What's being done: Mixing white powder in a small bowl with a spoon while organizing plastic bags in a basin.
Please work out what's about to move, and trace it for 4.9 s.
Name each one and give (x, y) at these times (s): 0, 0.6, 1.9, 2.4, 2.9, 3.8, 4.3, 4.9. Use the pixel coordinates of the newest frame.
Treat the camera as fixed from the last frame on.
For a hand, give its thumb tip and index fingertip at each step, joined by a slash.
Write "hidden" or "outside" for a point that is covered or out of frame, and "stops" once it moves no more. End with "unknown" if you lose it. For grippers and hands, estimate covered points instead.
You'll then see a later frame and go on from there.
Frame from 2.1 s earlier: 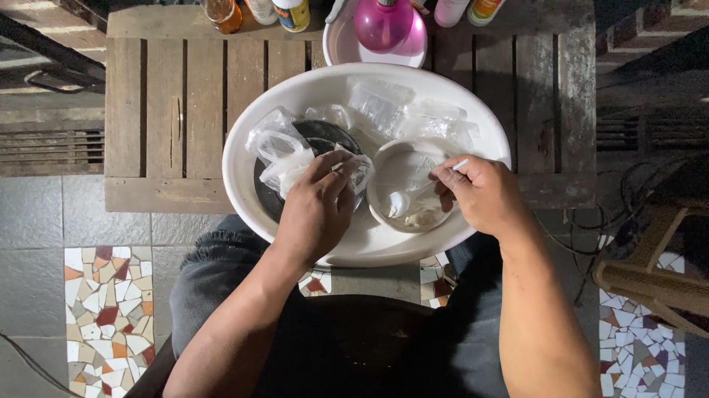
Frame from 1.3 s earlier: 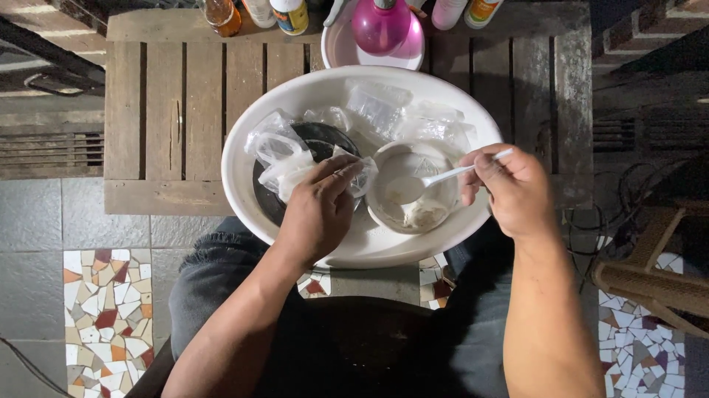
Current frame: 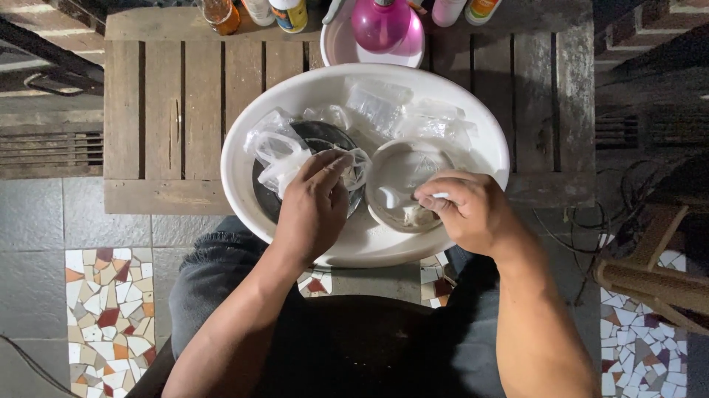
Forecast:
white plastic spoon: (414, 197) (429, 204) (435, 194) (435, 193) (452, 182) (404, 189) (417, 191) (421, 194)
left hand: (338, 179)/(351, 157) (339, 180)/(352, 158) (339, 180)/(354, 157) (341, 184)/(357, 160) (352, 189)/(366, 165) (351, 187)/(363, 160) (344, 182)/(354, 159) (344, 183)/(354, 161)
right hand: (423, 191)/(419, 198) (426, 198)/(428, 205) (447, 184)/(443, 197) (447, 178)/(444, 193) (466, 168)/(458, 177) (411, 193)/(399, 189) (422, 182)/(420, 189) (428, 188)/(427, 192)

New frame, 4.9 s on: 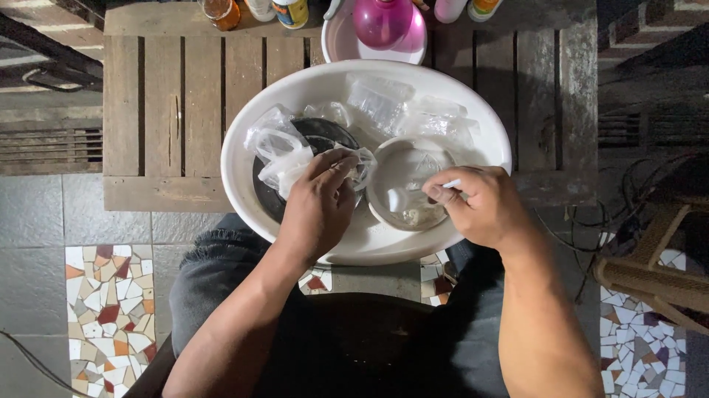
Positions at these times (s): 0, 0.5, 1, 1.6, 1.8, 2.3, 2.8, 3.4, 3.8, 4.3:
white plastic spoon: (423, 192) (431, 199) (435, 199) (439, 199) (431, 196) (429, 191) (452, 174) (452, 172) (456, 177) (450, 171)
right hand: (430, 186)/(429, 191) (434, 191)/(437, 194) (443, 190)/(445, 202) (446, 190)/(448, 202) (436, 187)/(438, 192) (434, 185)/(437, 187) (461, 157)/(461, 171) (463, 155)/(462, 173) (467, 153)/(463, 173) (461, 151)/(457, 169)

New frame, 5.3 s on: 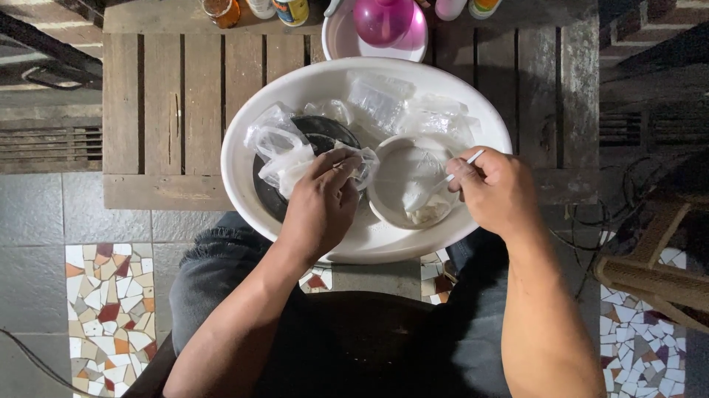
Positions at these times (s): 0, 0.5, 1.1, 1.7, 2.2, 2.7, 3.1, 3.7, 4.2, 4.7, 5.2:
white plastic spoon: (445, 181) (435, 186) (452, 177) (456, 169) (450, 165) (470, 172) (468, 174) stops
right hand: (451, 162)/(451, 182) (440, 173)/(444, 182) (461, 157)/(463, 174) (475, 147)/(472, 161) (464, 153)/(469, 157) (489, 164)/(483, 163) (494, 166)/(480, 168) (481, 162)/(469, 171) (483, 161)/(474, 169) (487, 160)/(475, 163) (486, 156)/(473, 159)

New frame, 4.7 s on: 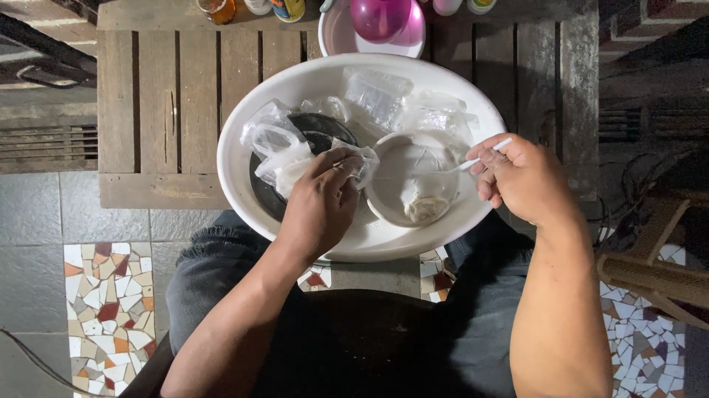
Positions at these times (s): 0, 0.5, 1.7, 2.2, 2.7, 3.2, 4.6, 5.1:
white plastic spoon: (464, 166) (463, 166) (433, 178) (455, 171) (445, 163) (426, 174) (441, 183) (437, 186)
left hand: (349, 181)/(360, 159) (349, 180)/(359, 158) (359, 186)/(369, 164) (364, 190)/(377, 169) (365, 193)/(378, 169) (352, 183)/(363, 158) (352, 182)/(364, 161) (355, 184)/(368, 163)
right hand: (485, 155)/(474, 159) (485, 152)/(472, 155) (444, 162)/(437, 171) (481, 153)/(466, 156) (474, 148)/(459, 149) (450, 177)/(437, 173) (454, 170)/(446, 177) (451, 172)/(445, 180)

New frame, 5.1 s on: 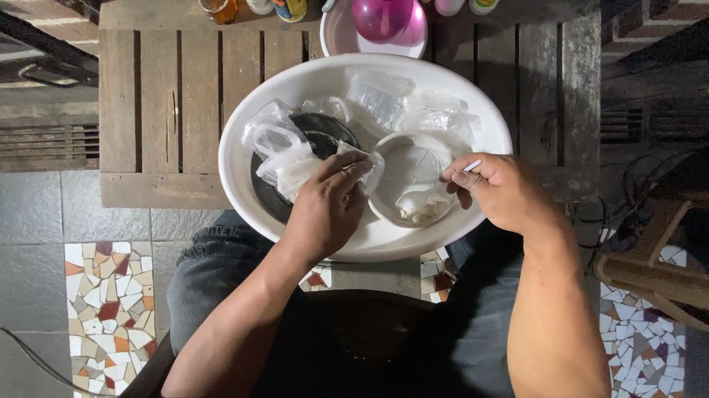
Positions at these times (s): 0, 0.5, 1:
white plastic spoon: (439, 186) (439, 187) (455, 176)
right hand: (453, 172)/(447, 180) (455, 170)/(448, 180) (474, 162)/(459, 165)

